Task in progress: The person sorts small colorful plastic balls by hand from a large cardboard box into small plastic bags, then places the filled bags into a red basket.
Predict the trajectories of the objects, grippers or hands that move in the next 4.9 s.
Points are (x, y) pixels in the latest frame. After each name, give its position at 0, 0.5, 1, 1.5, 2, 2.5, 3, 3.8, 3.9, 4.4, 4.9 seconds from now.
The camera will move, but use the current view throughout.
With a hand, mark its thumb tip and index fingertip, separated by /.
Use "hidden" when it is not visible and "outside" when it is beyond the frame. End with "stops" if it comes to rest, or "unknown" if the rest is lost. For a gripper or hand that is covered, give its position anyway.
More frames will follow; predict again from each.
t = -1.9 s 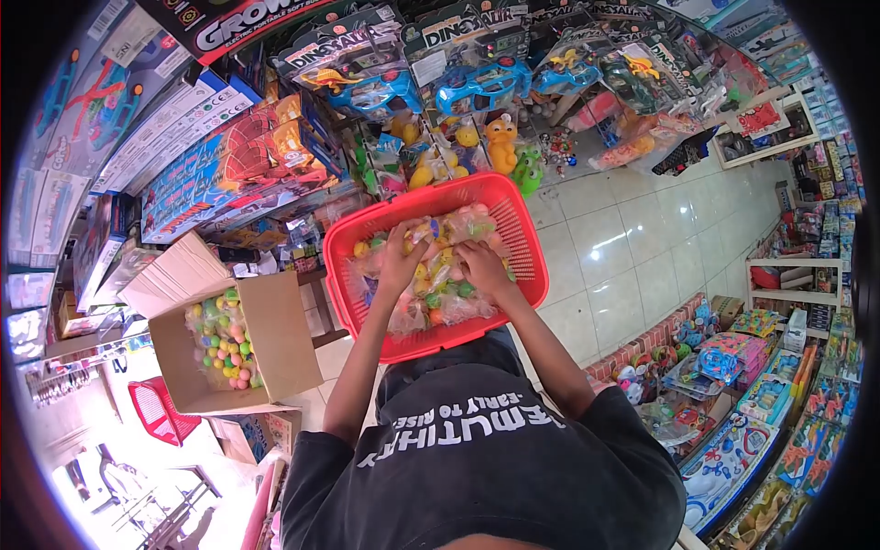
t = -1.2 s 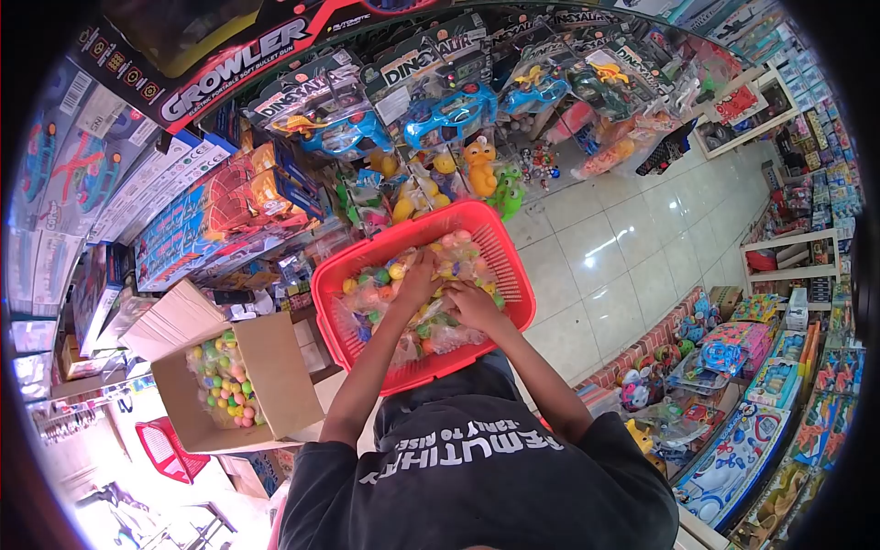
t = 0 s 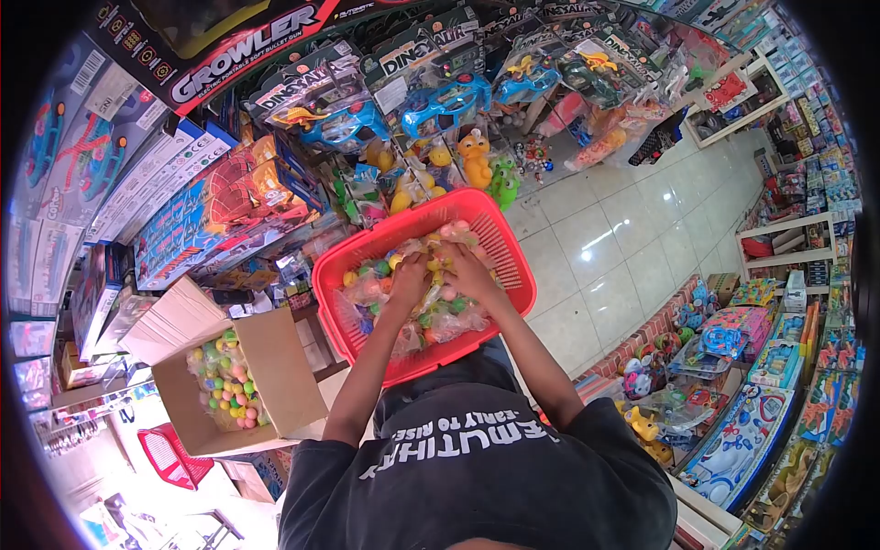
left hand: (431, 274)/(430, 258) (431, 282)/(433, 264) (414, 341)/(424, 337) (417, 404)/(421, 398) (384, 443)/(382, 437) (343, 465)/(345, 462) (288, 475)/(288, 469) (215, 419)/(215, 411) (219, 411)/(218, 401) (240, 396)/(240, 388) (234, 399)/(233, 386)
right hand: (444, 275)/(442, 247) (447, 286)/(441, 255) (459, 311)/(460, 286) (466, 392)/(464, 384) (460, 433)/(460, 432) (397, 434)/(401, 432) (315, 463)/(318, 457) (243, 393)/(242, 386) (245, 385)/(245, 378) (265, 381)/(258, 364) (245, 381)/(248, 366)

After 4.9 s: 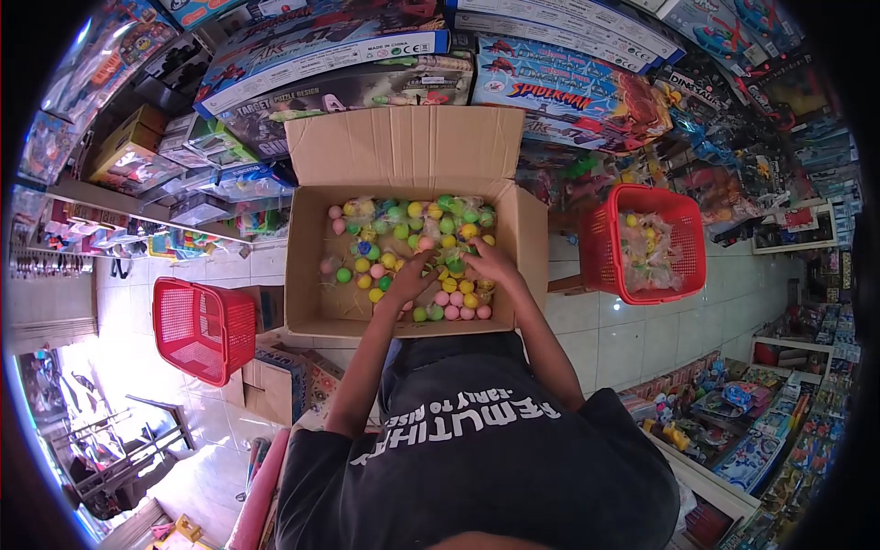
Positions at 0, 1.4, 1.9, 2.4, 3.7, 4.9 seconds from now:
clear bag with green ball toy: (433, 265) (427, 264) (434, 266) (492, 294) (659, 318) (654, 228)
clear bag with yellow balls: hidden (458, 271) (460, 266) (518, 289) (678, 332) (645, 229)
left hand: (441, 271)/(436, 257) (424, 255)/(424, 248) (432, 270)/(430, 257) (501, 294)/(498, 279) (668, 314)/(663, 305) (659, 226)/(655, 220)
right hand: (462, 256)/(468, 243) (476, 272)/(481, 270) (468, 278)/(468, 272) (512, 312)/(520, 305) (682, 344)/(689, 332) (655, 232)/(652, 215)

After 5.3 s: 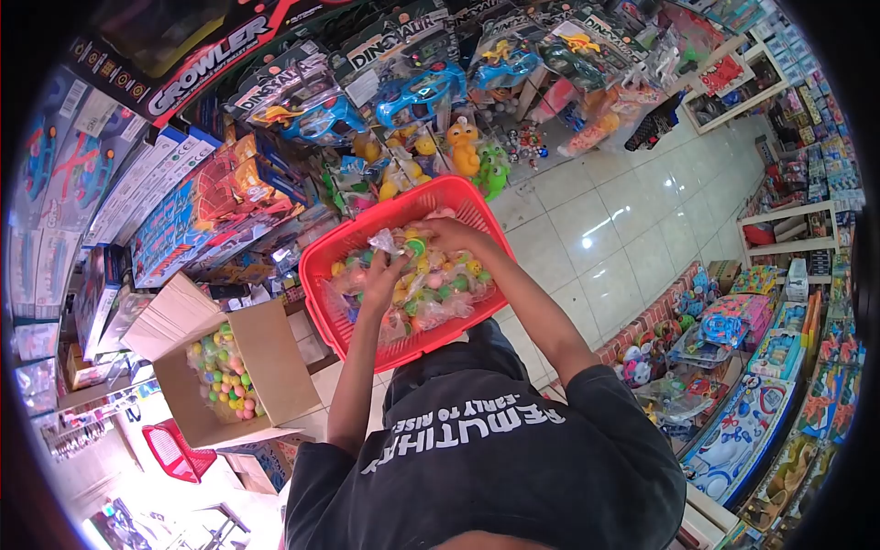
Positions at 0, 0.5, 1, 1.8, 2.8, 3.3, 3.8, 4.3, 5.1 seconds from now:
clear bag with green ball toy: (408, 247) (454, 255) (462, 274) (463, 279) hidden hidden hidden hidden hidden
left hand: (406, 255)/(402, 242) (453, 264)/(453, 236) (457, 291)/(466, 280) (456, 296)/(464, 290) (437, 314)/(447, 300) (425, 383)/(429, 379) (380, 423)/(378, 418) (323, 447)/(325, 444) (214, 435)/(212, 428)
right hand: (431, 245)/(412, 230) (469, 258)/(462, 236) (481, 273)/(479, 268) (484, 282)/(482, 278) (481, 303)/(477, 295) (466, 376)/(463, 373) (452, 414)/(454, 412) (374, 415)/(376, 414) (237, 443)/(239, 434)

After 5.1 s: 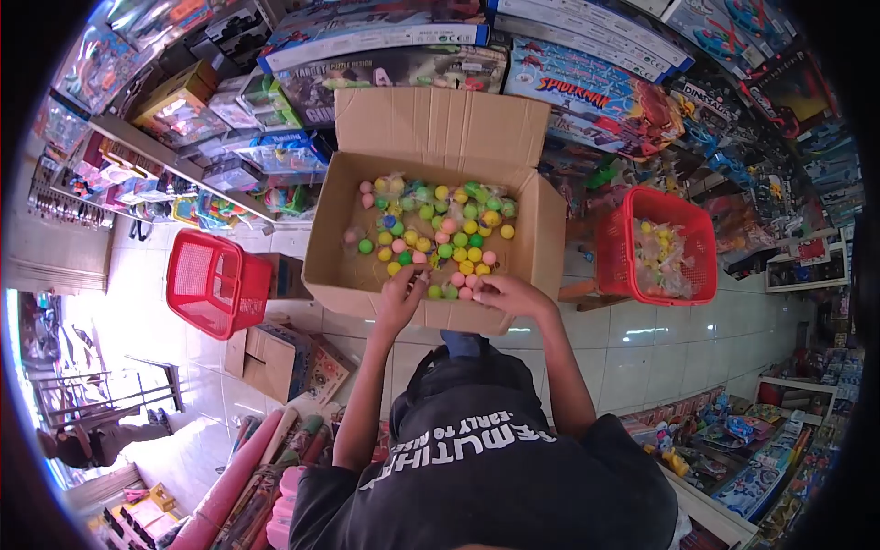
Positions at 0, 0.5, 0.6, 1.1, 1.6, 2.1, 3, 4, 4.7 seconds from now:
clear bag with pink balls: (445, 231) (445, 231) (445, 231) (455, 231) (444, 228) (441, 226) (441, 225) (433, 238) (515, 280)
clear bag with green and blue ball toy: hidden hidden hidden hidden hidden (491, 207) (485, 227) (449, 252) (543, 305)
left hand: (422, 278)/(423, 268) (439, 241)/(432, 226) (440, 239)/(434, 227) (440, 232)/(436, 221) (447, 223)/(444, 213) (440, 226)/(440, 213) (435, 213)/(437, 214) (435, 242)/(433, 239) (527, 270)/(518, 270)
right hand: (477, 301)/(477, 294) (445, 240)/(445, 218) (444, 241)/(448, 219) (458, 237)/(461, 221) (462, 231)/(464, 226) (484, 215)/(499, 200) (487, 236)/(490, 217) (458, 249)/(463, 233) (553, 315)/(559, 300)

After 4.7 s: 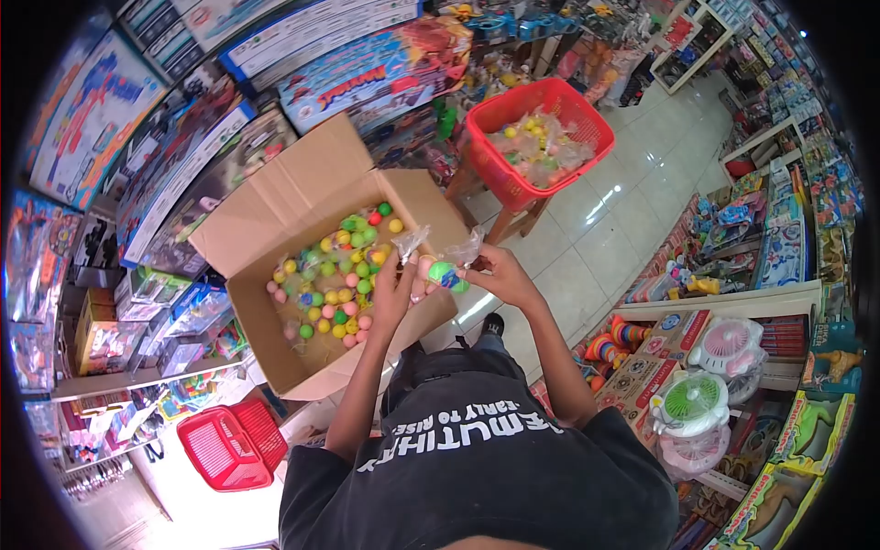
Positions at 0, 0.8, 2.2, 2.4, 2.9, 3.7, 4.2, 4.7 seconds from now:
clear bag with pink balls: (419, 271) (555, 234) (558, 122) (557, 126) (569, 131) (563, 134) stops
clear bag with green and blue ball toy: (448, 275) (601, 231) (580, 133) (578, 134) (578, 143) stops
left hand: (415, 258)/(410, 264) (567, 222)/(563, 219) (559, 116)/(556, 116) (558, 120)/(555, 120) (573, 131)/(569, 125) (572, 141)/(572, 130) (573, 146)/(571, 137) (598, 158)/(599, 165)
right hand: (463, 276)/(459, 260) (607, 235)/(604, 223) (588, 140)/(582, 138) (587, 144)/(580, 141) (590, 159)/(585, 157) (587, 157)/(579, 153) (590, 156)/(585, 153) (617, 179)/(614, 180)

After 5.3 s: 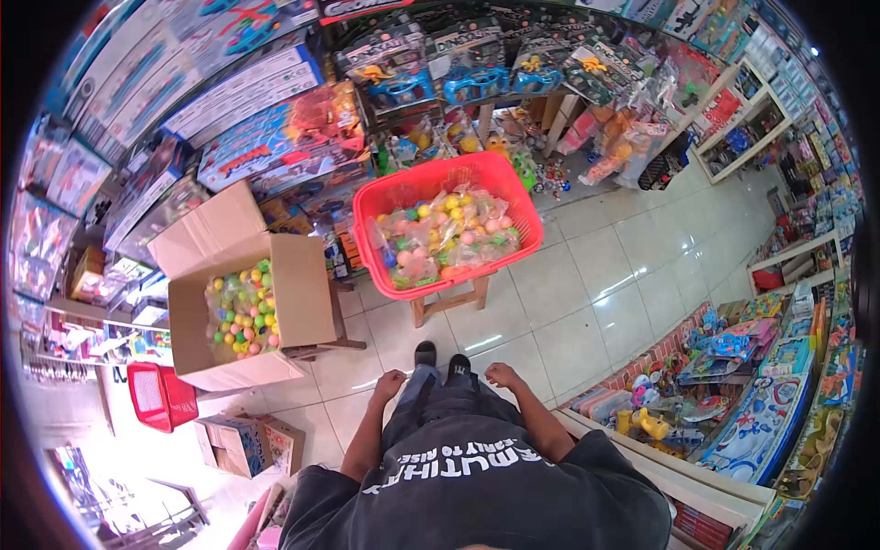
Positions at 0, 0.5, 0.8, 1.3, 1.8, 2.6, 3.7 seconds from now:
left hand: (404, 377)/(404, 376) (368, 407)/(370, 408) (328, 422)/(332, 421) (259, 407)/(262, 403) (215, 334)/(217, 328) (247, 318)/(247, 305) (216, 306)/(228, 309)
right hand: (483, 373)/(485, 375) (440, 380)/(443, 382) (381, 394)/(386, 395) (284, 394)/(289, 395) (257, 308)/(259, 300) (254, 307)/(257, 299) (243, 285)/(247, 281)

